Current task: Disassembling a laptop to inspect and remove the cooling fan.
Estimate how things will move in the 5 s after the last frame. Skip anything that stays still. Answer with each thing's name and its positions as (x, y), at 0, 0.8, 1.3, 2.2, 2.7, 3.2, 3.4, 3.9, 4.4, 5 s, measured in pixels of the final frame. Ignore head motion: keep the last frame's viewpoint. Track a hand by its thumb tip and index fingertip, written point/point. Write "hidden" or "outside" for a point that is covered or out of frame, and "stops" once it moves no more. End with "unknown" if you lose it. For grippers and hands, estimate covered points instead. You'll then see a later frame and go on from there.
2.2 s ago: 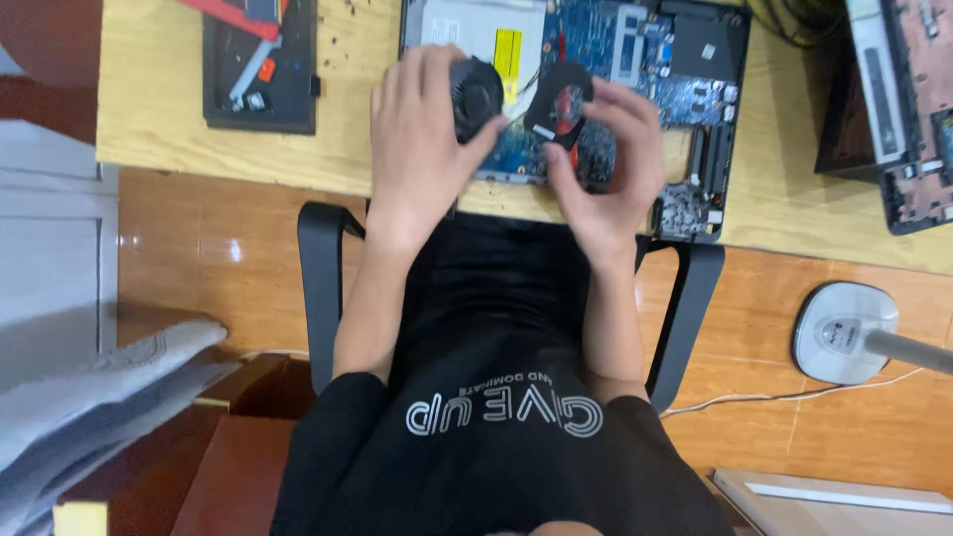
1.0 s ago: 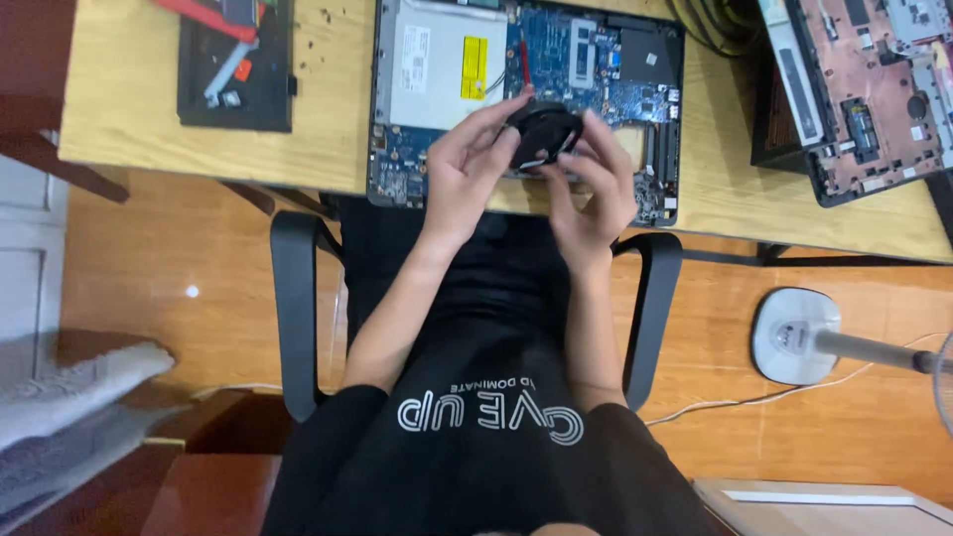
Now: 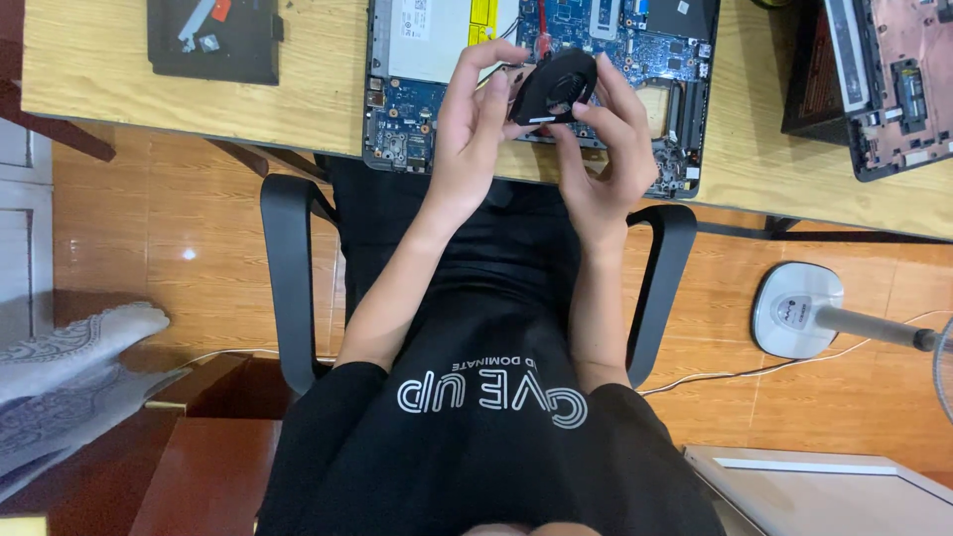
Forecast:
black laptop cooling fan: (552, 83) (559, 95) (564, 125) (573, 131) (572, 133) (578, 129) (575, 132) (576, 133) (585, 143) (592, 139)
left hand: (500, 81)/(518, 65) (548, 122)/(555, 75) (549, 140)/(567, 111) (558, 150)/(570, 120) (554, 143)/(572, 120) (559, 147)/(558, 106) (558, 154)/(555, 122) (554, 148)/(556, 116) (608, 176)/(577, 111) (605, 169)/(584, 113)
right hand: (550, 119)/(579, 104) (572, 123)/(607, 97) (589, 127)/(602, 108) (582, 145)/(594, 129) (579, 143)/(590, 126) (602, 133)/(615, 117) (597, 133)/(611, 114) (597, 131)/(610, 114) (599, 155)/(628, 133) (602, 153)/(612, 133)

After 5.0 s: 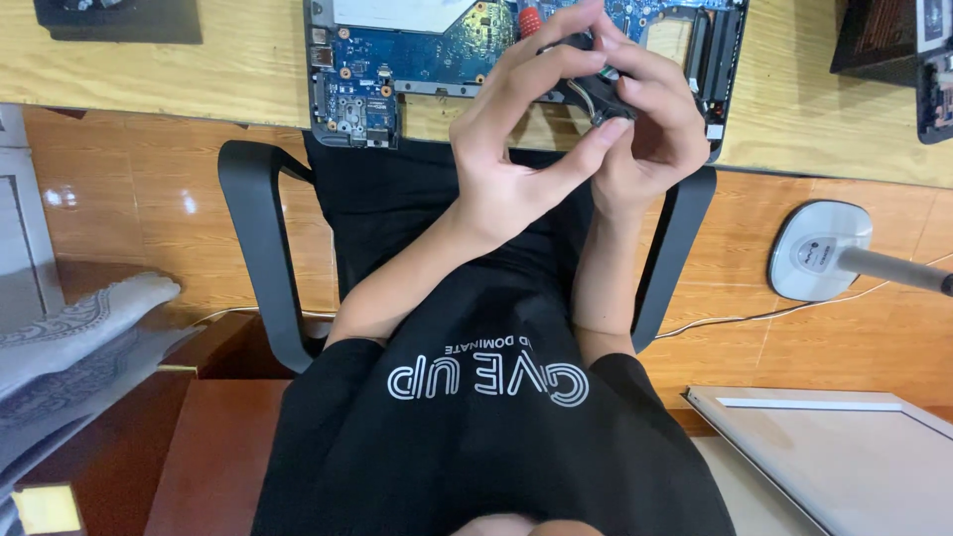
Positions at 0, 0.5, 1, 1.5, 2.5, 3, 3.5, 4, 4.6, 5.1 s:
black laptop cooling fan: (599, 89) (575, 98) (592, 125) (586, 134) (621, 88) (524, 103) (132, 48) (82, 58) outside (18, 23)
left hand: (613, 127)/(589, 57) (553, 104)/(543, 51) (567, 122)/(571, 75) (575, 146)/(573, 98) (536, 104)/(469, 27) (548, 153)/(511, 43) (134, 76)/(84, 20) (68, 80)/(34, 39) outside (19, 61)/outside
right hand: (611, 107)/(624, 81) (610, 148)/(629, 87) (600, 172)/(630, 136) (610, 165)/(633, 113) (638, 124)/(698, 101) (550, 146)/(576, 160) (556, 139)/(584, 53) outside outside outside

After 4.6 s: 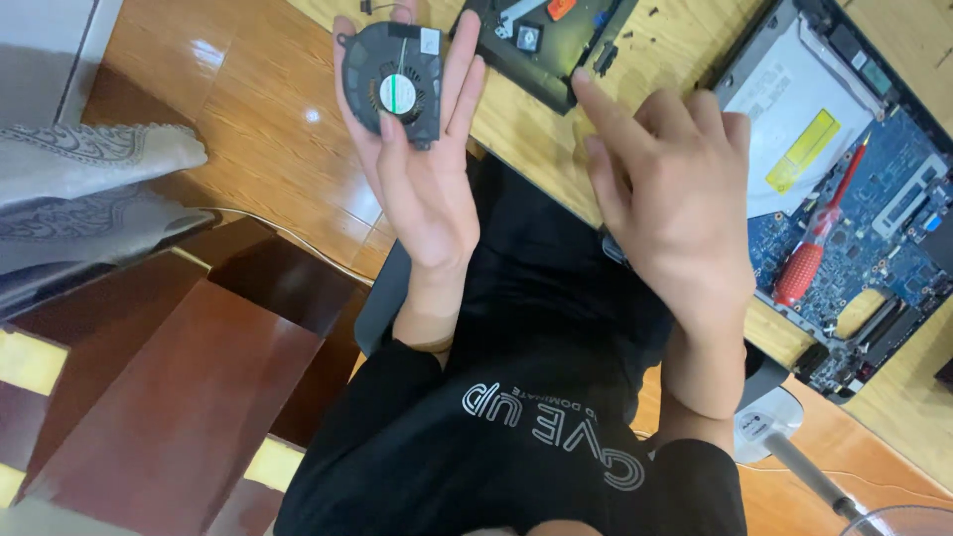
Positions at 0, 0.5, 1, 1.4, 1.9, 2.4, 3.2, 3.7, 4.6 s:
black laptop cooling fan: (393, 83) (449, 73) (455, 77) (448, 81) (447, 82) (451, 79) (445, 81) (449, 79) (464, 70)
black plastic panel holding small parts: (543, 37) (543, 37) (543, 37) (543, 37) (543, 37) (543, 37) (543, 37) (543, 37) (554, 54)
left hand: (391, 123)/(348, 42) (446, 121)/(401, 30) (465, 119)/(410, 34) (457, 124)/(405, 41) (459, 124)/(408, 43) (469, 125)/(413, 44) (465, 128)/(411, 52) (470, 126)/(414, 57) (480, 97)/(442, 35)
right hand: (589, 144)/(583, 82) (607, 142)/(617, 83) (562, 115)/(637, 39) (604, 89)/(607, 23) (625, 51)/(606, 28) (678, 41)/(652, 40) (635, 71)/(589, 26) (619, 75)/(606, 29) (616, 63)/(644, 30)

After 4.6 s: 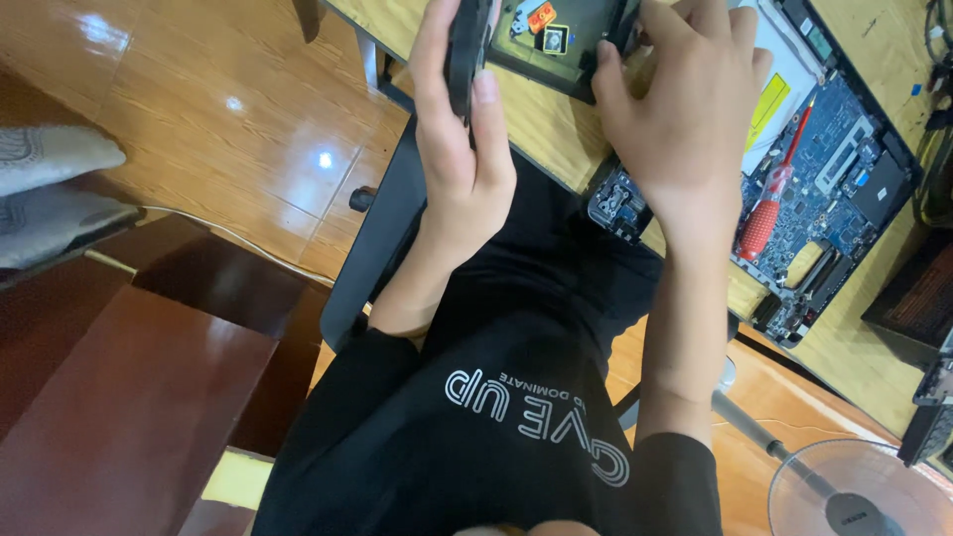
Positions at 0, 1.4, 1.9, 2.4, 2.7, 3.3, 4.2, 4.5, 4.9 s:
black laptop cooling fan: (469, 52) (480, 50) (494, 72) (838, 273) (943, 398) outside (772, 316) (770, 294) (748, 173)
red screwdriver: (773, 194) (773, 194) (773, 194) (773, 194) (773, 194) (773, 194) (773, 194) (773, 194) (742, 230)
black plastic panel holding small parts: (563, 42) (573, 42) (726, 159) stops
left hand: (483, 81)/(449, 13) (502, 79)/(474, 16) (501, 107)/(459, 12) (818, 299)/(848, 227) (948, 459)/outside outside (803, 313)/(802, 304) (785, 274)/(785, 266) (755, 157)/(758, 144)
right hand: (614, 54)/(643, 23) (640, 44)/(647, 4) unknown

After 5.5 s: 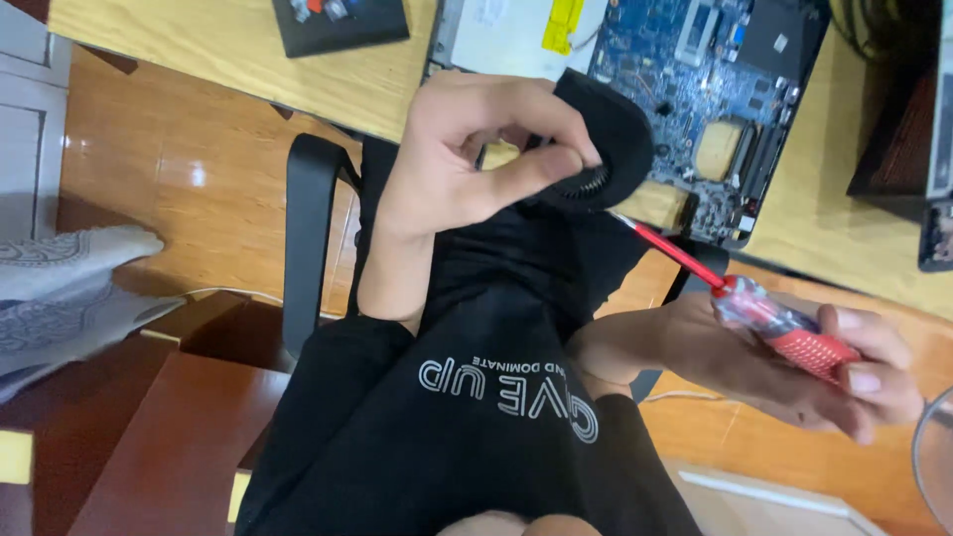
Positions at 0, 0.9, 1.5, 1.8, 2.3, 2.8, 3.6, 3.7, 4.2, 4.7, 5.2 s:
black laptop cooling fan: (599, 143) (610, 169) (620, 173) (619, 176) (618, 151) (647, 181) (662, 197) (662, 196) (664, 199) (659, 202) (649, 210)
black fan cover plate: (599, 143) (610, 169) (620, 177) (618, 179) (620, 162) hidden hidden hidden hidden hidden hidden
red screwdriver: (752, 305) (768, 311) (776, 319) (770, 313) (790, 329) (753, 355) (757, 381) (757, 382) (757, 384) (753, 384) (737, 378)
left hand: (573, 149)/(573, 139) (588, 203)/(592, 186) (601, 210)/(606, 191) (600, 218)/(610, 183) (611, 179)/(622, 107) (645, 192)/(672, 129) (637, 207)/(679, 150) (637, 209)/(678, 150) (646, 213)/(679, 154) (653, 212)/(679, 151) (656, 219)/(672, 152)
right hand: (777, 319)/(837, 417) (802, 317)/(858, 419) (831, 407)/(788, 308) (822, 398)/(783, 306) (831, 417)/(814, 337) (753, 472)/(873, 444) (770, 504)/(784, 401) (773, 507)/(780, 399) (771, 518)/(792, 408) (764, 519)/(781, 404) (734, 511)/(770, 419)

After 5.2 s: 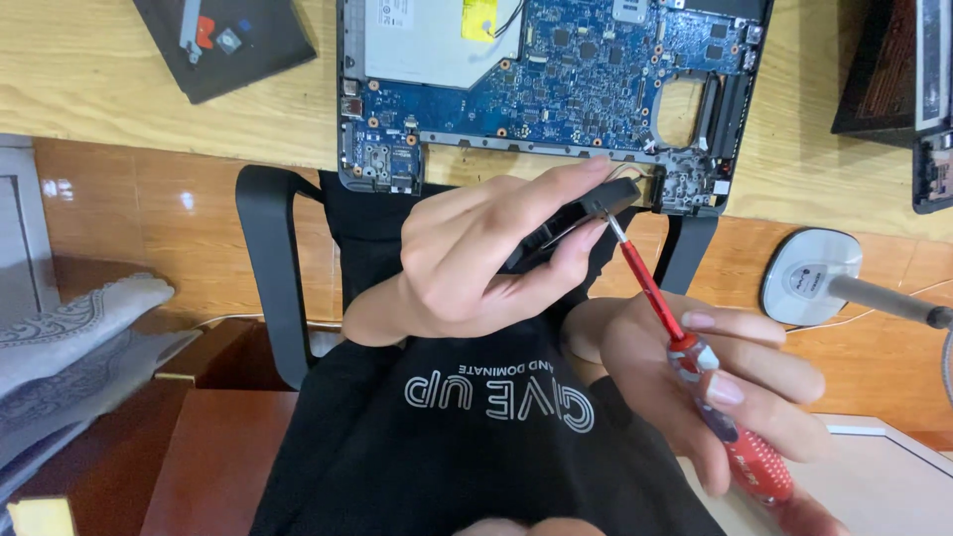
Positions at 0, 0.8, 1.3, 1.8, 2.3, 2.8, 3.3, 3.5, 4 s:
black laptop cooling fan: (575, 220) (572, 228) (573, 250) (571, 254) (570, 251) (572, 250) (571, 233) (555, 195) (549, 145)
black fan cover plate: hidden hidden (577, 254) (574, 257) hidden hidden hidden (558, 199) (549, 145)
red screwdriver: (700, 372) (692, 377) (701, 384) (698, 394) (697, 391) (697, 391) (715, 339) (738, 325) (727, 150)
left hand: (591, 223)/(581, 161) (590, 227)/(577, 169) (591, 247)/(596, 172) (603, 261)/(595, 190) (604, 263)/(594, 196) (603, 256)/(599, 194) (612, 232)/(595, 175) (596, 190)/(583, 139) (591, 131)/(587, 106)
right hand: (710, 508)/(737, 410) (701, 512)/(757, 434) (712, 511)/(780, 446) (713, 516)/(801, 462) (712, 509)/(814, 473) (716, 503)/(839, 482) (745, 448)/(856, 451) (800, 424)/(917, 431) (809, 185)/(853, 138)

